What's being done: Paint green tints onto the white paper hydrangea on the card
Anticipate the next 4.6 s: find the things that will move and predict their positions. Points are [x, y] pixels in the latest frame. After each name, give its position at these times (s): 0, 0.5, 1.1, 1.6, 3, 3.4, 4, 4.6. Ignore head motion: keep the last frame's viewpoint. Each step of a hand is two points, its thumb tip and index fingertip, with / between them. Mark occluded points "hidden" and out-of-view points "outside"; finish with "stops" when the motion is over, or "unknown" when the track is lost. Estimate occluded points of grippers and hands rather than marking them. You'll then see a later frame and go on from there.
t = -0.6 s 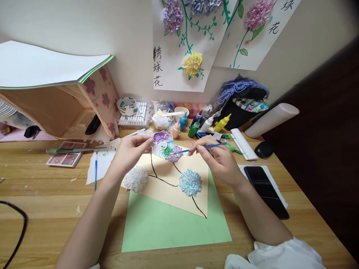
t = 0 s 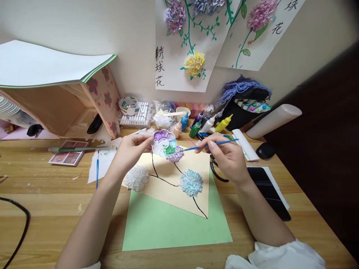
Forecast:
flower-shaped paint palette: [164, 143] [165, 144] [165, 144] [165, 144] [85, 180] [94, 192] [92, 190] [92, 190]
blue paintbrush: [209, 145] [210, 147] [206, 151] [211, 147] [194, 162] [197, 176] [219, 158] [202, 180]
left hand: [159, 138]/[158, 139] [159, 138]/[158, 141] [159, 138]/[159, 142] [159, 138]/[159, 142] [75, 183]/[75, 183] [84, 193]/[86, 194] [114, 181]/[120, 179] [127, 193]/[131, 186]
right hand: [207, 141]/[199, 147] [210, 145]/[202, 149] [203, 151]/[195, 154] [210, 144]/[201, 149] [217, 164]/[209, 165] [214, 181]/[210, 175] [233, 169]/[232, 166] [219, 184]/[212, 183]

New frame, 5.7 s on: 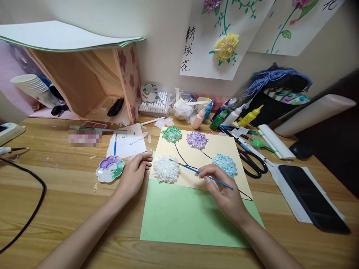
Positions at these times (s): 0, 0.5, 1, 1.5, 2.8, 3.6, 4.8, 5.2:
flower-shaped paint palette: [110, 169] [110, 169] [110, 169] [110, 169] [110, 169] [110, 169] [138, 150] [133, 151]
blue paintbrush: [202, 173] [210, 172] [206, 178] [209, 179] [205, 178] [209, 179] [213, 176] [225, 174]
blue paintbrush: [115, 146] [115, 146] [115, 146] [115, 146] [115, 146] [115, 146] [115, 146] [114, 156]
right hand: [206, 177]/[201, 178] [215, 174]/[210, 176] [211, 180]/[206, 184] [212, 180]/[207, 183] [207, 179]/[202, 182] [214, 180]/[207, 182] [222, 178]/[217, 178] [237, 177]/[231, 178]

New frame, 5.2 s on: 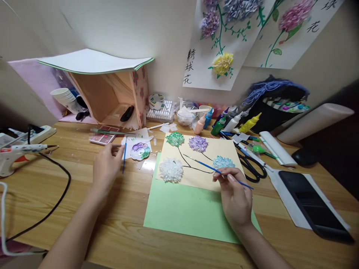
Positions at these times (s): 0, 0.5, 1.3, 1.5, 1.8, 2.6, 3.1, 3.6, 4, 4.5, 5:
flower-shaped paint palette: [140, 150] [140, 150] [140, 150] [141, 152] [142, 154] [146, 152] [146, 153] [150, 147] [159, 153] [159, 152] [156, 150]
blue paintbrush: [218, 172] [220, 176] [216, 176] [217, 176] [216, 175] [207, 175] [208, 175] [203, 177] [193, 181] [191, 179] [215, 163]
blue paintbrush: [125, 155] [125, 144] stops
left hand: [126, 147]/[123, 149] [158, 175]/[154, 180] [158, 184]/[156, 188] [138, 157]/[137, 163] [136, 155]/[130, 158] [144, 157]/[138, 152] [144, 152]/[141, 155] [149, 149]/[143, 151] [156, 155]/[150, 156] [156, 153]/[152, 156] [155, 152]/[148, 154]
right hand: [228, 175]/[223, 175] [226, 176]/[221, 177] [222, 177]/[217, 177] [222, 176]/[218, 177] [222, 175]/[218, 176] [215, 175]/[211, 177] [216, 176]/[212, 177] [208, 180]/[203, 178] [198, 187]/[190, 181] [196, 185]/[187, 179] [218, 164]/[214, 164]

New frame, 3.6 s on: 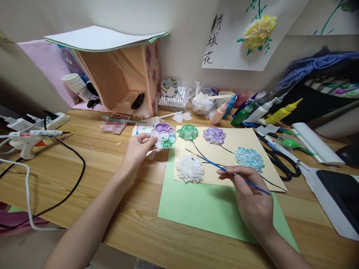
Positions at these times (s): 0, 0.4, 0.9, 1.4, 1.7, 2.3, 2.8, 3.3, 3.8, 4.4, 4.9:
flower-shaped paint palette: [163, 136] [173, 143] [173, 142] [170, 140] [167, 138] [167, 138] [167, 139] [173, 141] [174, 142] [169, 138] [169, 138]
blue paintbrush: [227, 171] [215, 175] [212, 172] [243, 156] [231, 159] [234, 168] [232, 168] [216, 167] [217, 167] [235, 171] [232, 171]
left hand: [163, 138]/[156, 139] [170, 144]/[163, 145] [171, 142]/[166, 145] [169, 141]/[161, 143] [168, 140]/[160, 142] [166, 140]/[159, 142] [167, 141]/[160, 142] [172, 143]/[165, 145] [172, 143]/[166, 146] [167, 141]/[162, 143] [167, 141]/[162, 143]
right hand: [234, 175]/[228, 172] [220, 182]/[211, 175] [219, 180]/[208, 172] [246, 158]/[241, 157] [240, 160]/[236, 162] [239, 168]/[234, 172] [238, 168]/[233, 172] [224, 173]/[214, 169] [227, 173]/[216, 169] [242, 171]/[230, 175] [240, 170]/[229, 174]

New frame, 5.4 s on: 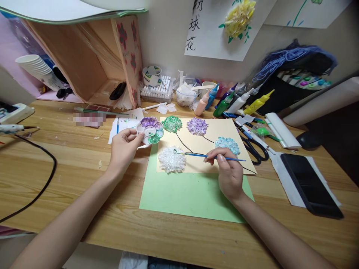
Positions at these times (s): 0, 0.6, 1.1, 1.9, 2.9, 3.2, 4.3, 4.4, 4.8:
flower-shaped paint palette: [150, 131] [150, 131] [151, 131] [155, 134] [152, 132] [152, 132] [157, 136] stops
blue paintbrush: [211, 156] [212, 158] [212, 157] [211, 153] [217, 154] [217, 155] [198, 158] [199, 158] [204, 154]
left hand: [147, 133]/[141, 135] [147, 133]/[142, 136] [148, 134]/[143, 137] [151, 136]/[145, 138] [148, 135]/[144, 137] [148, 135]/[143, 136] [152, 138]/[147, 140] stops
right hand: [219, 154]/[209, 160] [220, 156]/[210, 162] [222, 155]/[211, 160] [220, 156]/[210, 156] [224, 152]/[219, 157] [224, 152]/[219, 157] [207, 162]/[196, 160] [206, 163]/[196, 160] [213, 159]/[202, 156]

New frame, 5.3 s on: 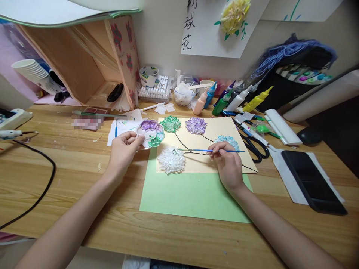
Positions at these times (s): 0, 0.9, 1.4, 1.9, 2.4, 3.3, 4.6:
blue paintbrush: [210, 151] [213, 152] [215, 151] [197, 141] [190, 145] [205, 135] [200, 139]
right hand: [218, 150]/[215, 154] [220, 150]/[215, 155] [219, 151]/[209, 152] [203, 141]/[193, 145] [192, 146]/[185, 147] [209, 128]/[206, 139] [201, 137]/[198, 146]

